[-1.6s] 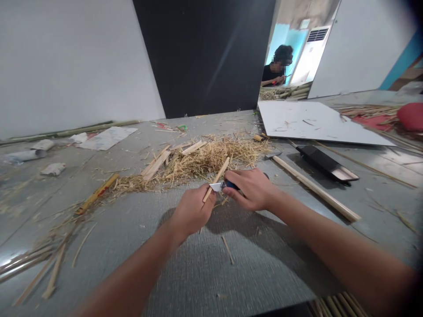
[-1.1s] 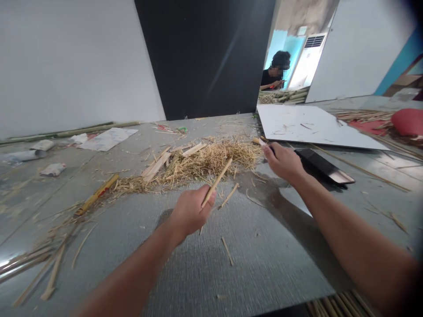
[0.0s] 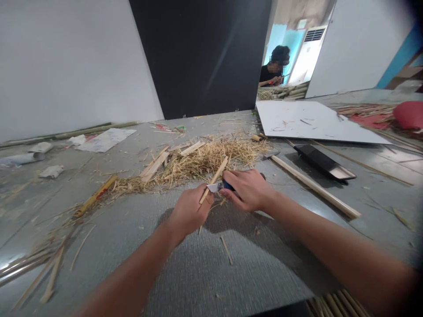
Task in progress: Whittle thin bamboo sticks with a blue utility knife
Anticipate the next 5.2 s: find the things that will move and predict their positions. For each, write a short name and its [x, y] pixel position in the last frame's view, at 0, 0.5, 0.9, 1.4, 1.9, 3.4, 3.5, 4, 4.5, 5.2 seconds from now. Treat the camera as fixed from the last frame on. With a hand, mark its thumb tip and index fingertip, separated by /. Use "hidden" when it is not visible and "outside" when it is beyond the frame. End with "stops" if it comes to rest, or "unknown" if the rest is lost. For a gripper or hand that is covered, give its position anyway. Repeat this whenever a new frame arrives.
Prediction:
blue utility knife: [229, 186] [254, 152] [245, 160] [220, 194] [227, 183] [221, 194] [223, 192] [262, 149] [218, 199] [220, 196]
right hand: [219, 192]/[226, 185] [246, 153]/[249, 159] [237, 160]/[241, 164] [211, 198]/[217, 194] [216, 185]/[224, 180] [213, 198]/[220, 193] [214, 196]/[222, 191] [250, 149]/[256, 158] [213, 205]/[214, 200] [214, 201]/[216, 198]

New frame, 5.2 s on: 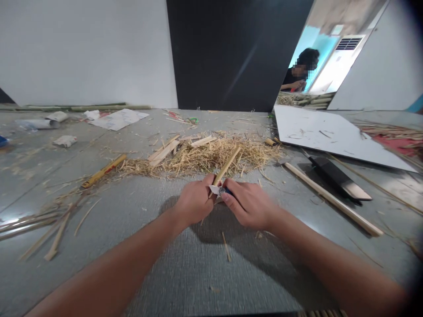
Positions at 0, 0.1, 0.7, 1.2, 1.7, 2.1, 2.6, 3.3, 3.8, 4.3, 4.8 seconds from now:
blue utility knife: [228, 192] [229, 191] [269, 155] [227, 192] [237, 179] [273, 152] [227, 189] [266, 157] [228, 188] [234, 185] [244, 172]
left hand: [218, 189]/[218, 187] [217, 188]/[218, 187] [218, 185]/[214, 186] [217, 188]/[216, 186] [216, 182]/[212, 184] stops
right hand: [222, 196]/[223, 194] [223, 195]/[225, 193] [259, 153]/[262, 164] [219, 195]/[223, 194] [228, 181]/[235, 181] [267, 149]/[267, 160] [219, 193]/[223, 193] [257, 155]/[260, 166] [221, 190]/[225, 191] [225, 187]/[233, 185] [237, 170]/[243, 174]

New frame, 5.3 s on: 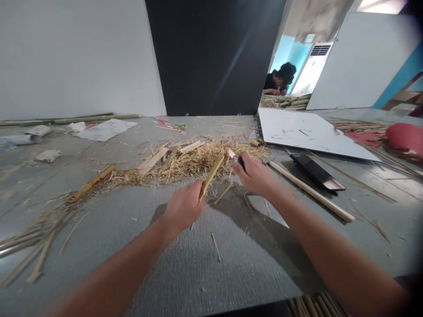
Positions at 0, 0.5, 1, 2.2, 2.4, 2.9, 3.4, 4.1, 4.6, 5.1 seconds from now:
short flat bamboo stick: [211, 175] [209, 172] [213, 179] [217, 178] [218, 181] [210, 178] [209, 176] [223, 182] [219, 184] [215, 192]
blue utility knife: [241, 161] [217, 191] [235, 168] [249, 160] [253, 157] [227, 179] [236, 170] [255, 157] [240, 173] [239, 176]
left hand: [207, 190]/[203, 192] [201, 189]/[201, 189] [208, 193]/[203, 195] [208, 194]/[204, 192] [209, 195]/[205, 193] [205, 190]/[201, 192] [204, 189]/[200, 191] [211, 198]/[208, 196] [216, 201]/[215, 188] [217, 186]/[216, 200]
right hand: [234, 162]/[237, 165] [210, 193]/[215, 192] [231, 165]/[235, 171] [241, 158]/[245, 167] [245, 155]/[248, 164] [220, 178]/[225, 180] [225, 170]/[230, 176] [245, 155]/[251, 165] [223, 179]/[227, 165] [222, 181]/[221, 178]

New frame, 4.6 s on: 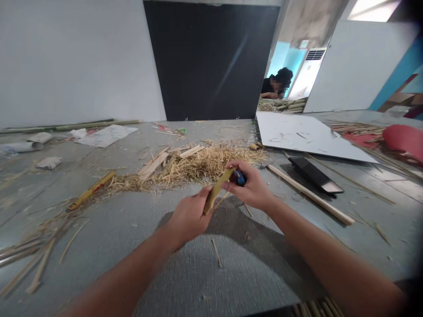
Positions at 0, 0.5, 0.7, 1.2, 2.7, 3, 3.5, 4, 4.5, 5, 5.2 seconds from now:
short flat bamboo stick: [218, 188] [215, 197] [218, 187] [206, 185] [208, 187] [208, 187] [206, 188] [207, 190] [208, 191] [205, 186] [206, 183]
blue utility knife: [239, 178] [238, 181] [242, 176] [220, 189] [220, 196] [221, 194] [221, 190] [222, 193] [222, 193] [223, 187] [223, 186]
left hand: [216, 206]/[215, 192] [216, 191]/[216, 205] [218, 194]/[218, 199] [210, 201]/[210, 194] [214, 193]/[207, 207] [215, 193]/[206, 208] [212, 190]/[206, 205] [213, 192]/[211, 201] [214, 193]/[207, 205] [213, 185]/[206, 199] [211, 185]/[205, 199]
right hand: [222, 184]/[226, 170] [221, 185]/[221, 182] [226, 179]/[226, 173] [214, 193]/[215, 190] [214, 200]/[217, 195] [215, 197]/[220, 194] [214, 194]/[221, 192] [215, 198]/[220, 194] [215, 196]/[223, 193] [212, 190]/[222, 189] [221, 178]/[229, 180]

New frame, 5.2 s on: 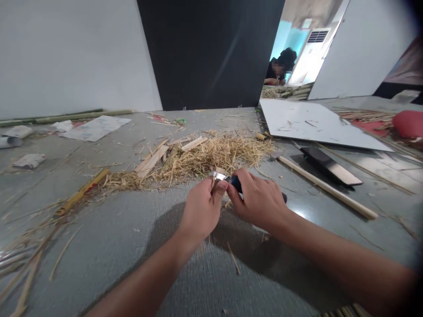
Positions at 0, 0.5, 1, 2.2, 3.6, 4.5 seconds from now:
short flat bamboo stick: [217, 180] [208, 186] [218, 187] [205, 189] [212, 196] [210, 196]
blue utility knife: [236, 182] [239, 178] [233, 190] [246, 170] [240, 187] [240, 187]
left hand: [224, 182]/[216, 198] [220, 180]/[218, 186] [228, 190]/[226, 201] [213, 176]/[217, 187] [225, 189]/[216, 211] [227, 190]/[212, 211]
right hand: [234, 174]/[241, 176] [230, 182]/[232, 176] [227, 194]/[230, 189] [238, 167]/[242, 169] [228, 192]/[236, 183] [228, 192]/[236, 184]

